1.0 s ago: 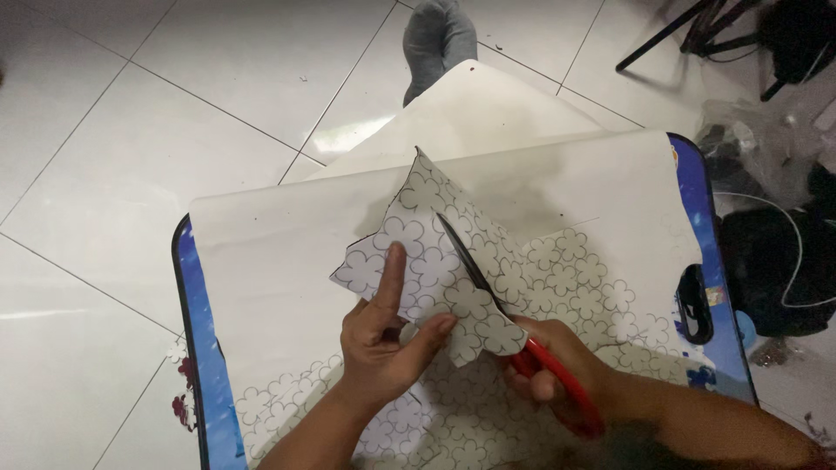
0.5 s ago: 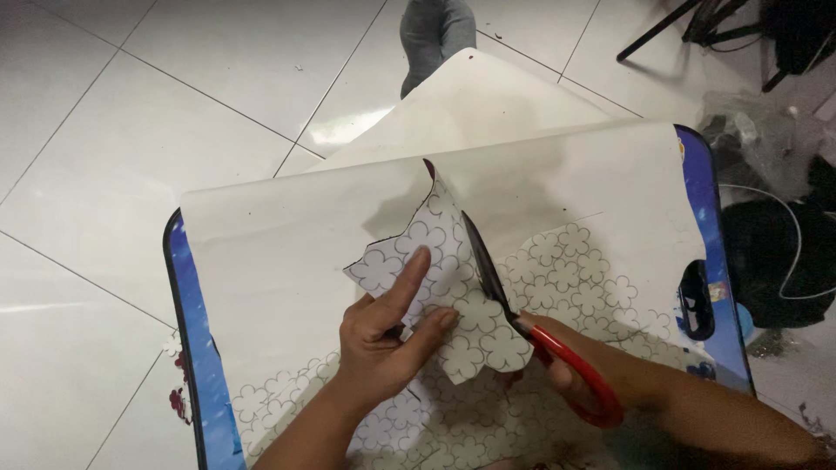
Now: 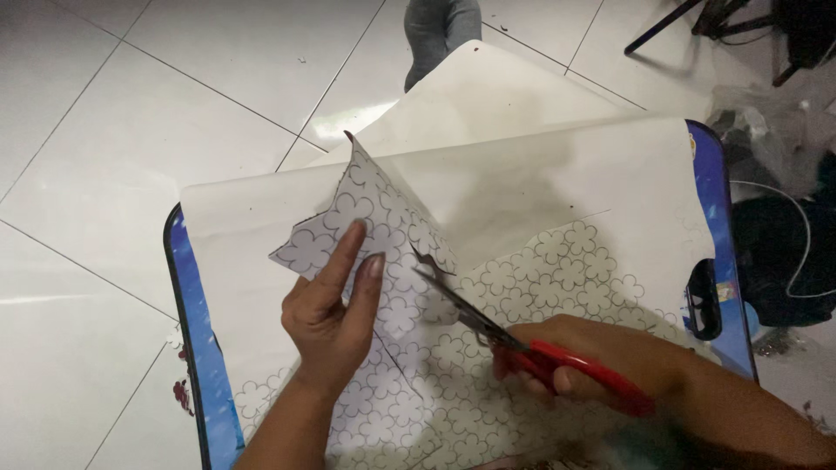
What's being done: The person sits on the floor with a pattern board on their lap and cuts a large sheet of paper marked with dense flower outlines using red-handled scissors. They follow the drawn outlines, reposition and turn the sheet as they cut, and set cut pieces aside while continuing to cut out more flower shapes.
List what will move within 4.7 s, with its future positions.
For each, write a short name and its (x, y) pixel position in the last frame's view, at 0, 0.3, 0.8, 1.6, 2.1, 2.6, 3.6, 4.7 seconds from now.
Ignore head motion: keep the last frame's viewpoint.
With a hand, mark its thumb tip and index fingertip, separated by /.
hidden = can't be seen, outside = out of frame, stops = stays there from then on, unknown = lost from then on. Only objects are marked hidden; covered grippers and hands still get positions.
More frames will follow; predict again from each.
red-handled scissors: (522, 350) (564, 345) (539, 329) (530, 327) (527, 321) (529, 326) (527, 328) (514, 325)
small flower-patterned paper piece: (372, 235) (335, 215) (421, 272) (464, 266) (461, 273) (459, 271) (455, 277) (451, 285)
left hand: (377, 263)/(358, 228) (329, 235)/(295, 188) (424, 297)/(415, 238) (457, 329)/(439, 258) (450, 325)/(426, 247) (435, 329)/(418, 225) (445, 305)/(410, 235) (453, 314)/(427, 248)
right hand: (562, 371)/(512, 384) (593, 389)/(549, 344) (596, 350)/(527, 366) (576, 361)/(489, 320) (575, 357)/(509, 348) (565, 375)/(531, 358) (559, 373)/(514, 358) (550, 364)/(483, 340)

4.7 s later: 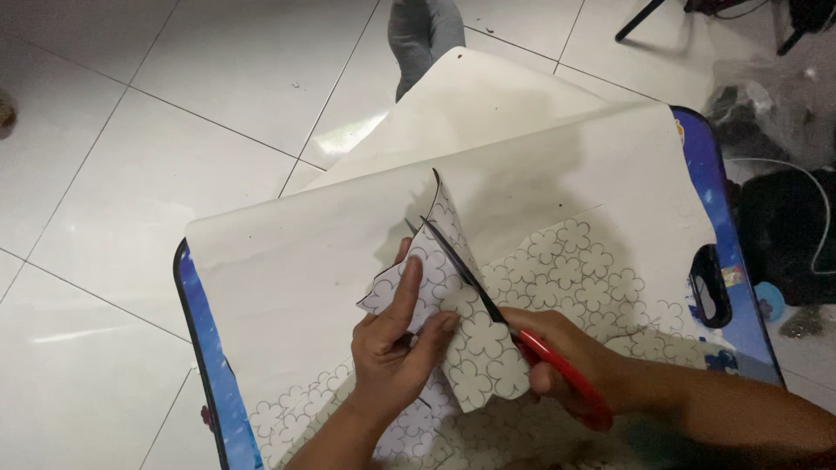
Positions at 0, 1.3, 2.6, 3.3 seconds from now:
red-handled scissors: (509, 328) (517, 318) (555, 226) (568, 210)
small flower-patterned paper piece: (444, 294) (457, 304) (464, 261) (506, 284)
left hand: (448, 322)/(415, 261) (458, 335)/(438, 267) (446, 279)/(339, 205) (481, 279)/(456, 260)
right hand: (542, 366)/(485, 344) (559, 359)/(509, 349) (537, 289)/(575, 264) (574, 248)/(598, 218)

